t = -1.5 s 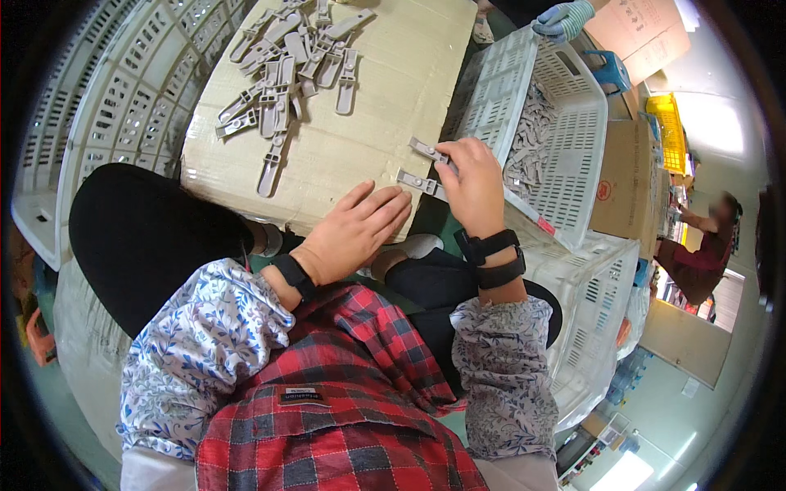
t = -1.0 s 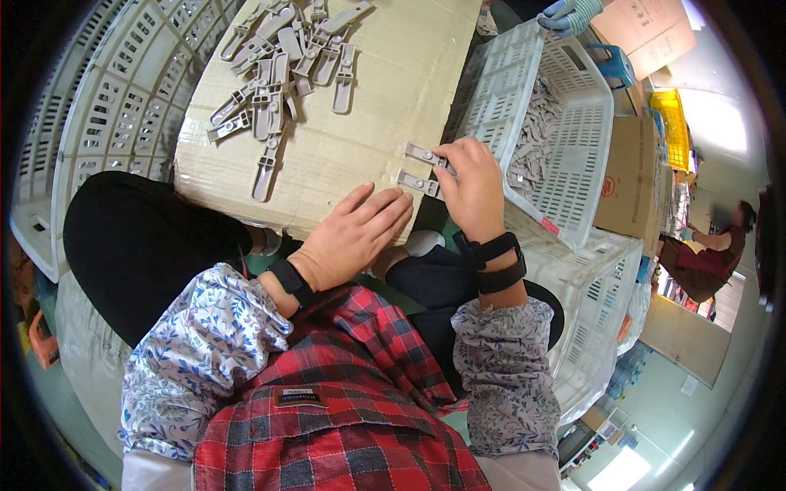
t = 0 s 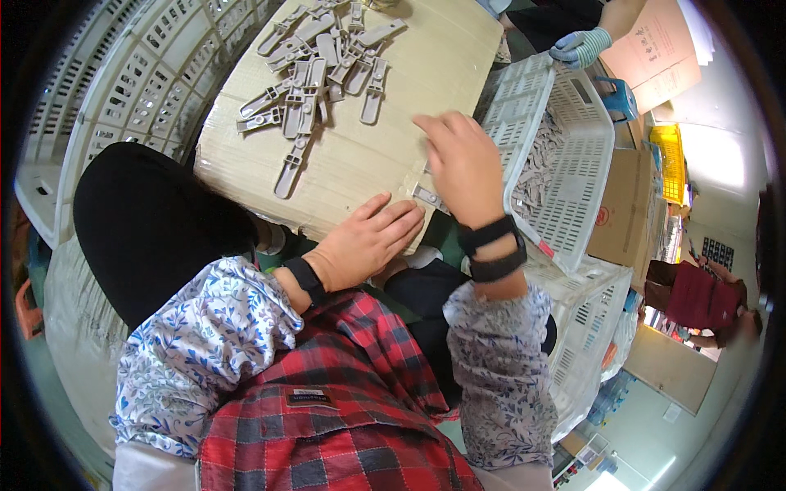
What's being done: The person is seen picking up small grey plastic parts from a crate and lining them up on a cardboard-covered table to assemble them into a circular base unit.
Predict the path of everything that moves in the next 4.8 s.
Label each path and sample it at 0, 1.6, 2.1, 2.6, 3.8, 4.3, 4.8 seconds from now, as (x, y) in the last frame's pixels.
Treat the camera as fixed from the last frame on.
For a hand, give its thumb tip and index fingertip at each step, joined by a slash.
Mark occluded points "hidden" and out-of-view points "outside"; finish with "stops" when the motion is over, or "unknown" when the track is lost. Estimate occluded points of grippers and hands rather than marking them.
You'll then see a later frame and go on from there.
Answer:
grey plastic clip: (373, 92) (451, 152) (450, 149) hidden (452, 157) stops
grey plastic clip: (360, 72) (360, 72) (360, 72) (360, 73) (462, 131) hidden hidden
right hand: (423, 145)/(421, 123) (449, 159)/(454, 148) (447, 155)/(451, 145) (378, 76)/(379, 66) (463, 138)/(464, 127) (450, 134)/(442, 120) (463, 135)/(467, 125)

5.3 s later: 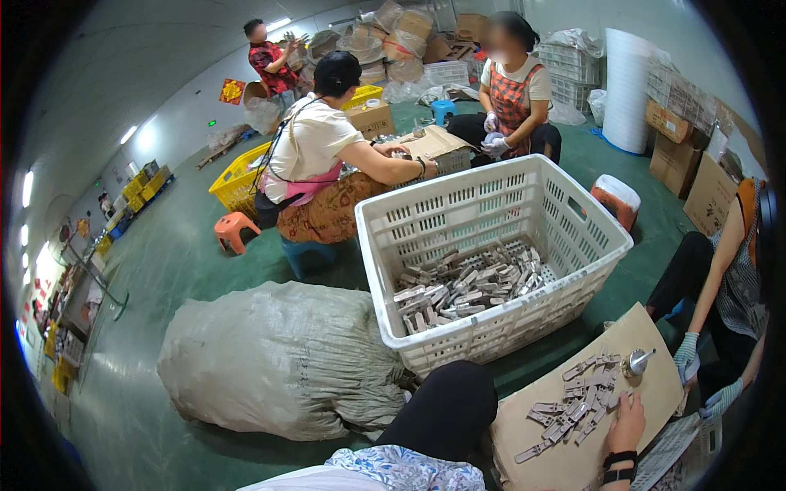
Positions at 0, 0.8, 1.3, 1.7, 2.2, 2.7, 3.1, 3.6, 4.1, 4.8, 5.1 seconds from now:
grey plastic clip: (628, 395) (633, 454) (628, 462) (661, 457) (643, 448) (627, 461) stops
grey plastic clip: (593, 422) (593, 422) (593, 422) (593, 422) (593, 422) (593, 422) (593, 422) (593, 422) (593, 422) (648, 443) (640, 446)
right hand: (621, 417)/(627, 399) (629, 458)/(637, 449) (623, 465)/(630, 459) (657, 459)/(672, 442) (646, 460)/(648, 457) (633, 469)/(630, 466) (631, 470)/(630, 467) (628, 470)/(627, 470) (636, 466)/(644, 455) (643, 449)/(649, 441) (639, 451)/(643, 445)

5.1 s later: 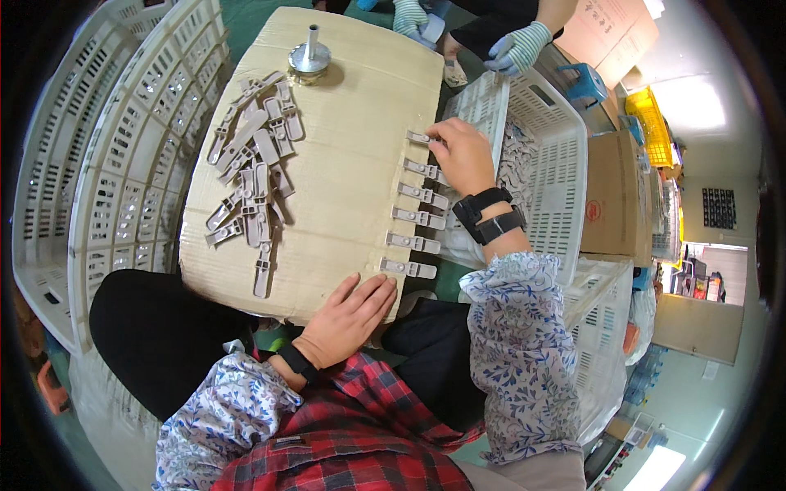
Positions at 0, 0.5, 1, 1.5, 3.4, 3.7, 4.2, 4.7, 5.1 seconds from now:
round metal hub with shaft: (309, 59) (309, 59) (309, 59) (309, 59) (390, 270) (381, 268) (393, 256) (392, 250) (392, 257)
right hand: (431, 146)/(430, 137) (430, 147)/(430, 139) (431, 148)/(430, 142) (433, 151)/(431, 139) (395, 278)/(403, 239) (397, 276)/(396, 235) (408, 268)/(404, 224) (394, 266)/(395, 222) (393, 265)/(400, 220)

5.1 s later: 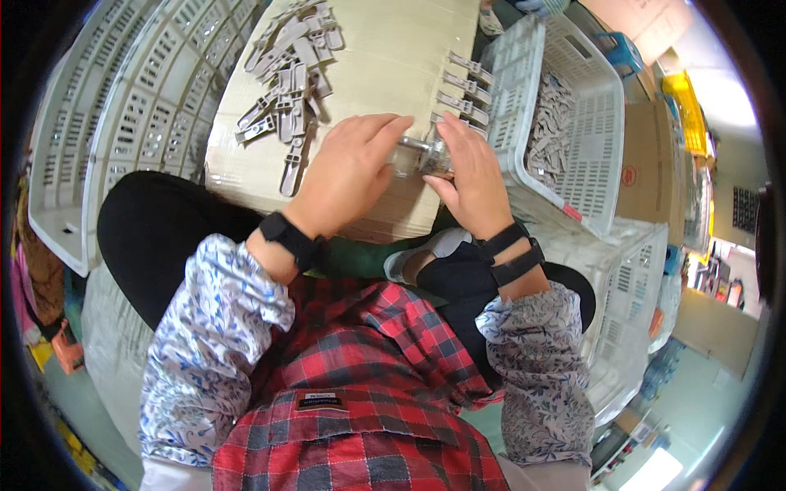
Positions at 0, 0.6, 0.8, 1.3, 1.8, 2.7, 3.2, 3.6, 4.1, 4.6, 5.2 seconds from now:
round metal hub with shaft: (431, 152) (443, 149) (436, 147) (437, 141) (439, 140) (442, 135) (450, 123) (455, 103) (458, 104) (451, 92) (453, 110)
grey plastic clip: hidden hidden hidden (454, 174) (455, 172) (471, 166) (479, 163) (479, 145) (480, 144) (473, 138) hidden
left hand: (382, 163)/(410, 120) (420, 143)/(447, 111) (415, 129)/(426, 95) (411, 194)/(417, 183) (411, 160)/(417, 155) (421, 146)/(430, 125) (415, 111)/(459, 87) (429, 97)/(459, 80) (431, 100)/(455, 88) (431, 94)/(448, 65) (430, 136)/(455, 86)
right hand: (431, 179)/(439, 126) (446, 149)/(455, 131) (443, 138)/(453, 125) (432, 130)/(443, 122) (427, 126)/(432, 108) (439, 159)/(449, 109) (454, 139)/(461, 97) (466, 107)/(470, 90) (465, 101)/(471, 89) (457, 96)/(460, 96) (450, 96)/(453, 106)

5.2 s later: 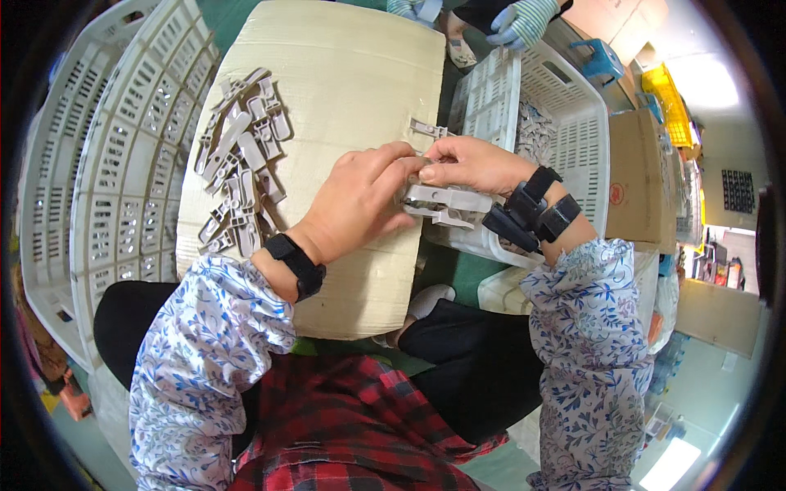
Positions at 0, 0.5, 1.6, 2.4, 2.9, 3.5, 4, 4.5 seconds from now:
round metal hub with shaft: (421, 188) (427, 181) (434, 150) (431, 132) (418, 106) (420, 116) (397, 223) (369, 316)
left hand: (400, 216)/(421, 164) (406, 206)/(418, 156) (429, 140)/(415, 90) (419, 151)/(444, 99) (420, 120)/(422, 94) (411, 136)/(425, 71) (388, 255)/(405, 183) (357, 348)/(372, 283)
right hand: (418, 171)/(424, 174) (431, 149)/(432, 139) (436, 165)/(437, 115) (425, 121)/(419, 125) (428, 131)/(440, 98) (426, 130)/(431, 96) (401, 244)/(407, 198) (370, 349)/(370, 296)

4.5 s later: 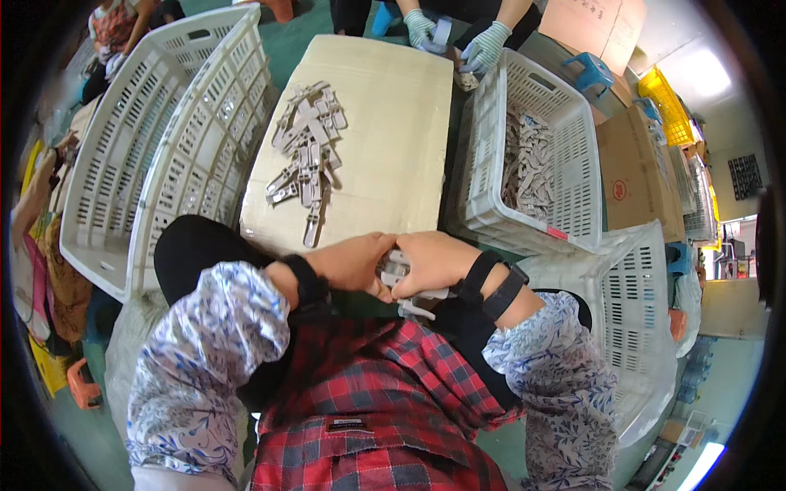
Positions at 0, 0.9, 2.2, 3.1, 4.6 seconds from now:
round metal hub with shaft: (395, 270) (415, 241) (426, 152) (430, 145) (419, 160)
left hand: (385, 300)/(397, 245) (384, 267)/(408, 218) (417, 164)/(428, 135) (412, 161)/(426, 123) (415, 163)/(432, 130)
right hand: (396, 295)/(396, 255) (408, 235)/(408, 216) (426, 171)/(429, 131) (421, 158)/(427, 140) (428, 190)/(430, 141)

